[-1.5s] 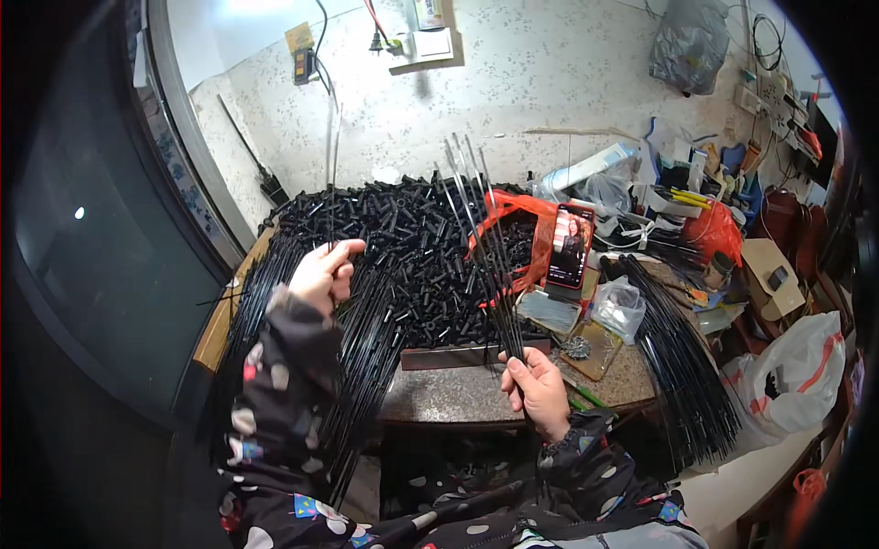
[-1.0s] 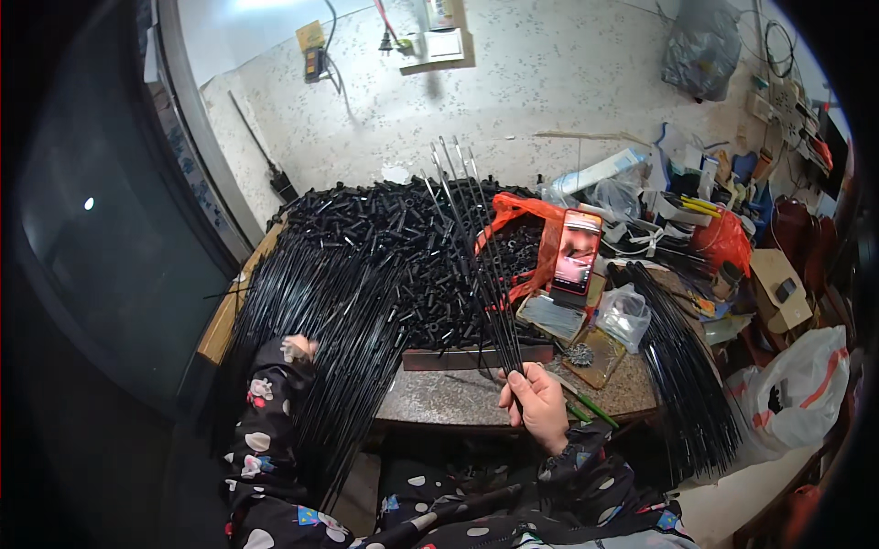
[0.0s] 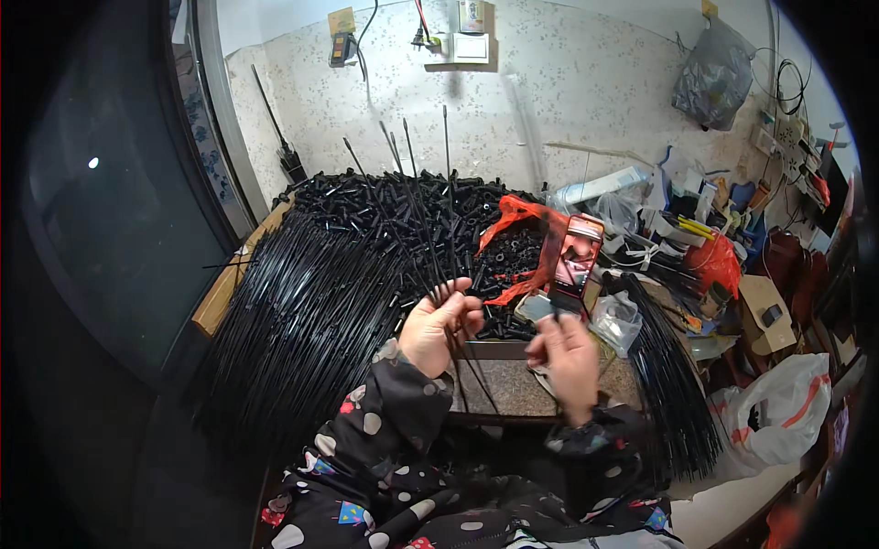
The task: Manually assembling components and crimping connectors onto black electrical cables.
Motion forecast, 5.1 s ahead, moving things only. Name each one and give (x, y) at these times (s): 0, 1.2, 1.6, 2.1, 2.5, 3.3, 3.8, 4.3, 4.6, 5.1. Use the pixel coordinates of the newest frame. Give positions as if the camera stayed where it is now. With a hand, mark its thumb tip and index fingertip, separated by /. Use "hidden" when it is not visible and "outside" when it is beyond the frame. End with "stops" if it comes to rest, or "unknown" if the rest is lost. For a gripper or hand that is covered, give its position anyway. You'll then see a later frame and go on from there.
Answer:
bundle of thin black rods: (442, 295) (472, 380) (477, 383) (472, 374) (474, 371) (477, 348) (478, 338) (465, 361) (466, 362) (459, 355)
thin metal wire: hidden hidden hidden hidden hidden hidden hidden (505, 362) (501, 371) (497, 379)
left hand: (455, 292)/(469, 288) (481, 425)/(479, 373) (474, 438)/(508, 424) (485, 433)/(501, 418) (478, 431)/(498, 416) (493, 405)/(508, 392) (490, 380)/(502, 370) (493, 376)/(501, 363) (501, 389)/(510, 372) (499, 403)/(511, 379)
right hand: (547, 324)/(537, 328) (556, 355)/(489, 383) (499, 323)/(493, 313) (481, 407)/(459, 400) (471, 431)/(459, 406) (509, 319)/(496, 302) (545, 318)/(547, 315) (522, 379)/(512, 355) (525, 386)/(506, 363) (518, 385)/(500, 369)

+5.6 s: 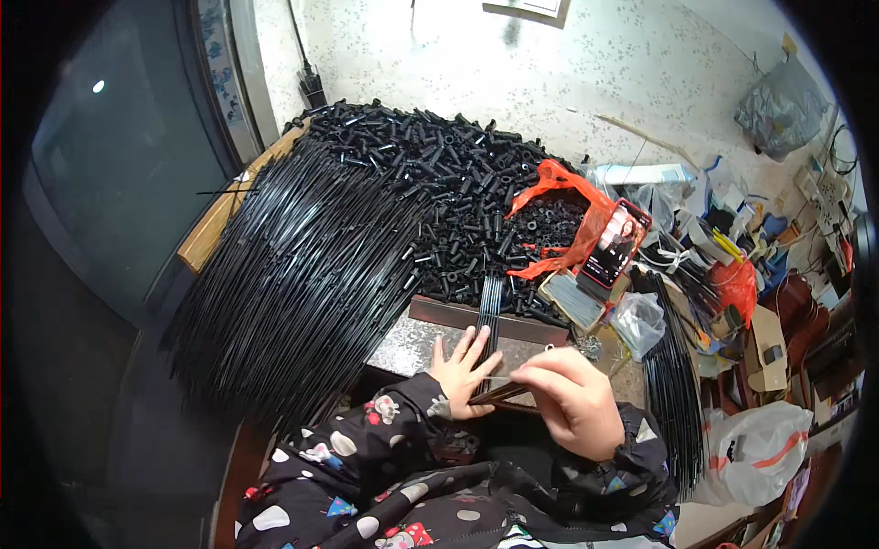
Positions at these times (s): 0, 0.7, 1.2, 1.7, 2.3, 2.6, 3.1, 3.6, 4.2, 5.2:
bundle of thin black rods: (485, 357) (469, 371) (469, 379) (468, 380) (469, 378) (469, 377) (470, 377) (472, 376) (471, 375) (473, 388)
thin metal wire: (494, 377) (465, 444) (457, 462) (448, 481) (467, 488) (465, 498) (462, 514) (460, 508) (481, 509) (475, 502)
left hand: (491, 405)/(500, 354) (464, 441)/(478, 378) stops
right hand: (532, 405)/(509, 387) (572, 307)/(574, 305) (520, 328)/(514, 319) (521, 326)/(512, 317) (515, 322)/(503, 313) (513, 317)/(503, 310) (509, 320)/(500, 316) (507, 319)/(499, 313) (527, 326)/(521, 319) (575, 306)/(578, 303)

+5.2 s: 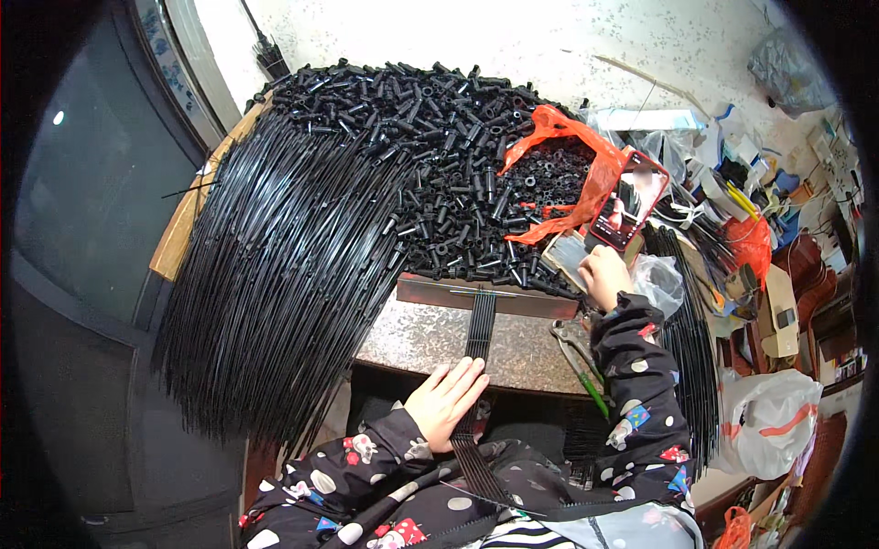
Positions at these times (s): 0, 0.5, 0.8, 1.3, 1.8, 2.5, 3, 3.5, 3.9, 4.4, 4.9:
bundle of thin black rods: (474, 373) (473, 371) (473, 371) (474, 366) (480, 364) (544, 476) (423, 366) (580, 342) (530, 352) (485, 424) (492, 425)
thin metal wire: (483, 498) (475, 515) (476, 515) (493, 504) hidden hidden hidden hidden hidden hidden hidden
thin metal wire: (491, 293) (484, 294) (482, 294) (486, 296) (486, 293) hidden hidden hidden hidden (509, 356) (518, 360)
left hand: (472, 435)/(484, 377) (469, 438)/(483, 377) (467, 437)/(483, 378) (466, 436)/(483, 378) (469, 436)/(484, 379) (491, 426)/(510, 395) (393, 311)/(418, 331) (484, 364)/(533, 367) (531, 369)/(531, 321) (475, 237)/(485, 224) (435, 146)/(429, 142)
right hand: (582, 271)/(585, 268) (522, 299)/(515, 290) (519, 298)/(509, 290) (535, 294)/(533, 285) (513, 293)/(505, 287) outside (492, 398)/(463, 393) (648, 302)/(625, 294) (512, 368)/(496, 361) (510, 364)/(500, 361) (514, 365)/(505, 363)

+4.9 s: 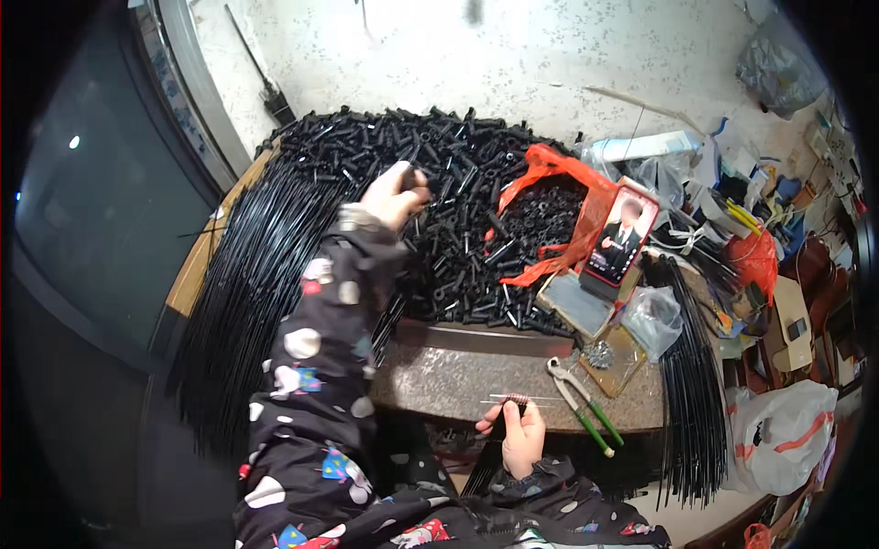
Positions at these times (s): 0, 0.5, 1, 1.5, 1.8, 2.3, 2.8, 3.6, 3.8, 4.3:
bundle of thin black rods: (488, 460) (473, 482) (476, 486) (473, 488) (466, 500) (463, 498) stops
thin metal wire: (514, 398) (506, 403) (508, 404) (498, 412) (502, 424) (490, 423) (490, 422) (488, 423) (483, 426) (478, 426)
black plastic tubular connector: hidden hidden (381, 267) (454, 396) (470, 415) stops
black plastic tubular connector: (408, 180) (413, 247) (419, 321) (427, 392) (433, 408) (423, 412) (422, 409) (419, 418) (435, 439) (429, 432)
left hand: (429, 195)/(424, 192) (399, 290)/(390, 256) (395, 275)/(388, 271) (453, 403)/(460, 399) (458, 424)/(471, 413) (456, 429)/(468, 414) (454, 425)/(462, 415) (459, 430)/(465, 412) (468, 442)/(466, 418) (459, 438)/(462, 421)
right hand: (510, 403)/(501, 401) (500, 407)/(497, 405) (505, 412)/(502, 408) (498, 419)/(494, 415) (485, 433)/(496, 422) (479, 433)/(490, 422) (478, 431)/(488, 420) (480, 431)/(490, 420) (476, 433)/(489, 421) (475, 437)/(470, 430)

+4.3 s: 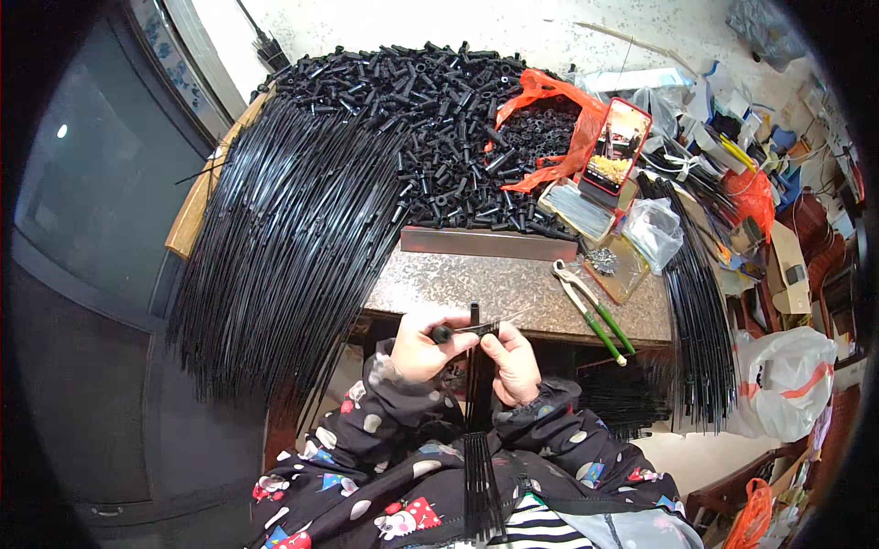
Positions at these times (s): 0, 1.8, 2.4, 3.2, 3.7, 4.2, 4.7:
bundle of thin black rods: (478, 401) (474, 407) (474, 405) (470, 423) (488, 346) (450, 357) (440, 370)
thin metal wire: (490, 325) (491, 332) (483, 336) hidden hidden hidden (474, 370)
black plastic tubular connector: (475, 317) (470, 299) (460, 312) (502, 347) (522, 293) (470, 309) (455, 358)
left hand: (471, 339)/(473, 320) (466, 315)/(478, 292) (465, 326)/(474, 315) (475, 372)/(485, 354) (479, 347)/(489, 285) (468, 353)/(467, 324) (453, 381)/(461, 350)
right hand: (488, 337)/(482, 332) (475, 348)/(473, 352) (471, 357)/(467, 355) (495, 375)/(475, 370) (503, 334)/(512, 319) (470, 362)/(474, 347) (463, 379)/(471, 360)

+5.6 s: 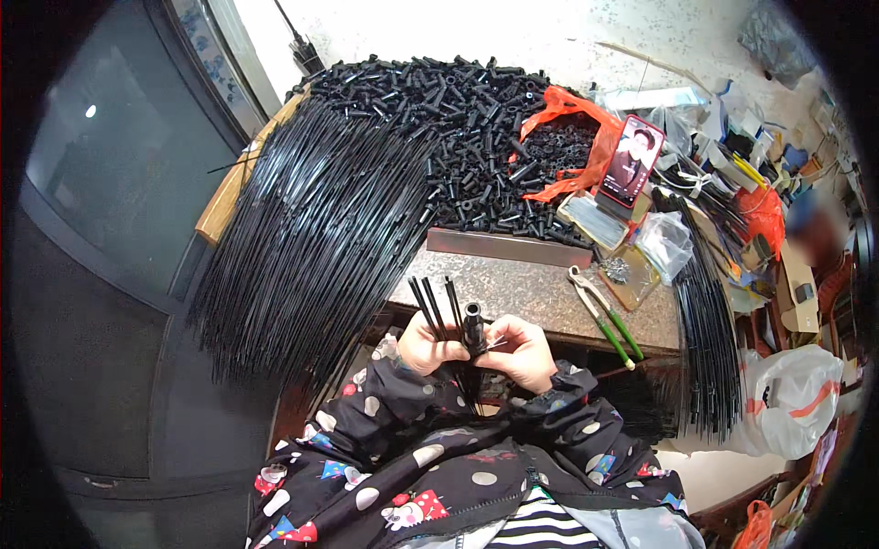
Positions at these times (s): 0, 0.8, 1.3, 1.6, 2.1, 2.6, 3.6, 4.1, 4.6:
bundle of thin black rods: (457, 357) (468, 343) (467, 336) (491, 314) (441, 282) (453, 286) (453, 283) (435, 274) (432, 273)
thin metal wire: (492, 343) (490, 330) (485, 318) (482, 308) (473, 286) (489, 301) (473, 304) (465, 305) (470, 299)
black plastic tubular connector: (474, 328) (475, 309) (473, 330) (511, 307) (453, 265) (470, 277) (483, 268) (450, 265) (448, 268)
green-handled pincers: (602, 316) (602, 316) (602, 316) (588, 325) (562, 342) (527, 370) (542, 351) (540, 337) (514, 373)
left hand: (471, 351)/(479, 330) (499, 337)/(497, 330) (507, 347)/(505, 338) (528, 339)/(522, 296) (510, 355)/(462, 225) (513, 363)/(491, 258) (506, 381)/(480, 283) (496, 365)/(473, 280) (502, 330)/(471, 295)
right hand: (477, 359)/(490, 343) (485, 340)/(507, 307) (556, 346)/(565, 329) (592, 365)/(595, 340) (593, 401)/(599, 379) (538, 410)/(529, 376) (560, 380)/(558, 335) (562, 366)/(566, 325) (514, 425)/(491, 394)

